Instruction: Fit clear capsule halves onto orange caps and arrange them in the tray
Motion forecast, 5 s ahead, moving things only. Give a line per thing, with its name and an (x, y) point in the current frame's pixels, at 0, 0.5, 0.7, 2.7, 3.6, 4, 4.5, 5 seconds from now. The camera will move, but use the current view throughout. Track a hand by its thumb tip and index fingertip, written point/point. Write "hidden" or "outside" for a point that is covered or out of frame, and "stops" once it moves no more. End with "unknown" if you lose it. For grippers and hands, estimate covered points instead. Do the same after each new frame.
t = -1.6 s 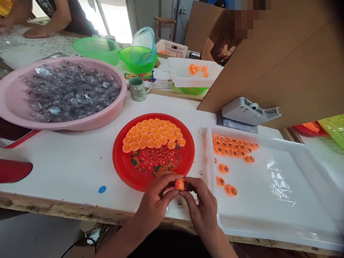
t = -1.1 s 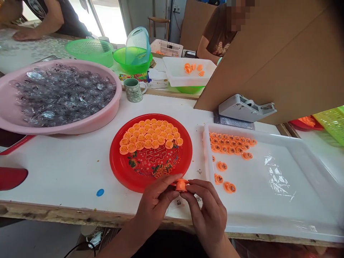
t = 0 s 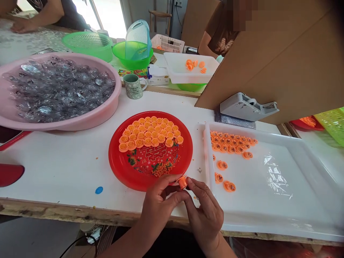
orange plastic cap: (182, 183) (182, 180) (190, 171) (246, 153) stops
orange plastic cap: (169, 143) (169, 143) (169, 143) (169, 143) (168, 167) (161, 171) (161, 171) (157, 176)
clear capsule half: (178, 200) (178, 200) (178, 200) (178, 200) hidden hidden (176, 190) hidden
left hand: (186, 190)/(184, 179) (181, 183)/(184, 182) (192, 174)/(192, 170) (170, 142)/(167, 139) (167, 169)/(170, 168) (164, 175)/(167, 168) (168, 177)/(166, 166) (164, 178)/(162, 169)
right hand: (186, 193)/(187, 182) (186, 186)/(183, 181) (195, 174)/(191, 173) unknown

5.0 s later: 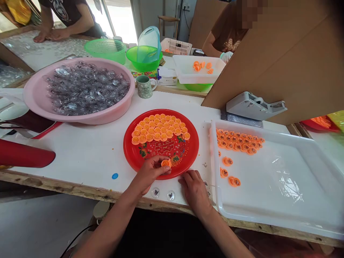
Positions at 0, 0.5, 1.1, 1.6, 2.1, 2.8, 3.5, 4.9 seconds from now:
orange plastic cap: (166, 164) (169, 167) (181, 173) (183, 172) (183, 175) (185, 170) (184, 175) (257, 151)
clear capsule half: hidden hidden (182, 175) (183, 176) (183, 178) (185, 173) (186, 176) (257, 150)
left hand: (172, 165)/(170, 159) (173, 167)/(173, 161) (184, 176)/(186, 169) (184, 176)/(187, 165) (184, 179)/(185, 169) (188, 171)/(188, 162) (186, 175)/(194, 165) (186, 141)/(188, 138)
right hand: (186, 181)/(179, 177) (187, 188)/(181, 189) (186, 174)/(185, 175) (189, 178)/(189, 180) (192, 179)/(189, 170) (191, 173)/(190, 167) (193, 177)/(191, 170) (269, 147)/(268, 152)

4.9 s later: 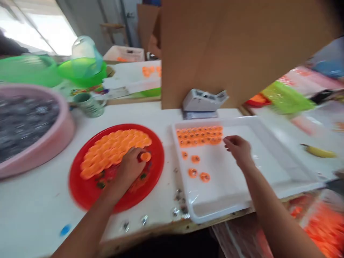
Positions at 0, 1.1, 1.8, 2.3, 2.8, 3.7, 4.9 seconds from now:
orange plastic cap: (145, 156) (129, 197) (137, 201) (134, 188) (147, 187) (145, 194) (163, 174)
clear capsule half: (144, 220) (151, 212) (154, 196) (155, 189) (150, 188) (146, 198) (163, 178)
left hand: (143, 159)/(146, 155) (131, 201)/(128, 194) (133, 195)/(140, 190) (128, 187)/(129, 184) (142, 197)/(145, 185) (135, 203)/(139, 188) (161, 180)/(162, 171)
right hand: (220, 140)/(222, 143) (145, 214)/(147, 212) (146, 201)/(149, 201) (146, 193)/(151, 191) (146, 190)/(149, 191) (144, 202)/(140, 204) (157, 179)/(159, 177)

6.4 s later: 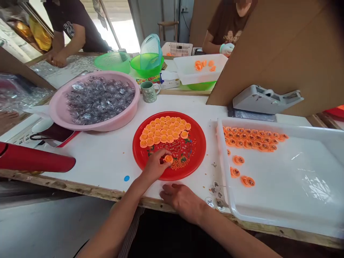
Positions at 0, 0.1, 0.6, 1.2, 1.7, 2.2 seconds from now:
orange plastic cap: (168, 159) (167, 162) (183, 164) (190, 165) (192, 165) (194, 163)
clear capsule half: (183, 182) (185, 181) (195, 177) (192, 165) (194, 166) (195, 166)
left hand: (170, 161)/(172, 156) (170, 163)/(171, 156) (186, 167)/(188, 160) (193, 170)/(194, 166) (195, 174)/(199, 173) (193, 170)/(198, 164)
right hand: (171, 198)/(166, 201) (172, 197)/(170, 201) (196, 176)/(195, 178) (195, 168)/(195, 169) (195, 169)/(195, 169) (199, 169)/(198, 171)

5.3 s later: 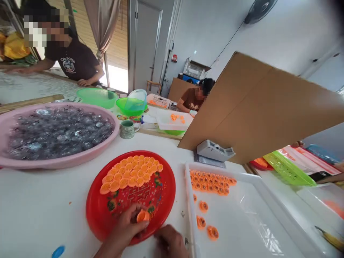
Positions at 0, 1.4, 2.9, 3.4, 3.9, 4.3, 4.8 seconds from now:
orange plastic cap: (143, 216) (147, 212) hidden (164, 220) (159, 213) stops
left hand: (151, 214)/(148, 208) (152, 222)/(151, 206) unknown

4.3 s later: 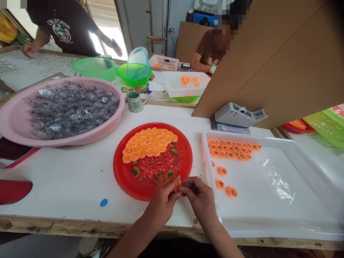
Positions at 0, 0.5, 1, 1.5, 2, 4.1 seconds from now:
orange plastic cap: (178, 186) (176, 186) (178, 185) (180, 186) (179, 188) (273, 152)
clear capsule half: (180, 188) (178, 189) (179, 188) (180, 189) (180, 190) (273, 151)
left hand: (180, 192)/(181, 175) (180, 192)/(180, 176) (180, 191)/(182, 177) (181, 191)/(182, 180) (181, 192)/(183, 186) (155, 190)/(153, 194)
right hand: (180, 187)/(181, 187) (180, 187)/(182, 188) (181, 187)/(183, 188) (186, 191)/(183, 192) (184, 191)/(183, 196) unknown

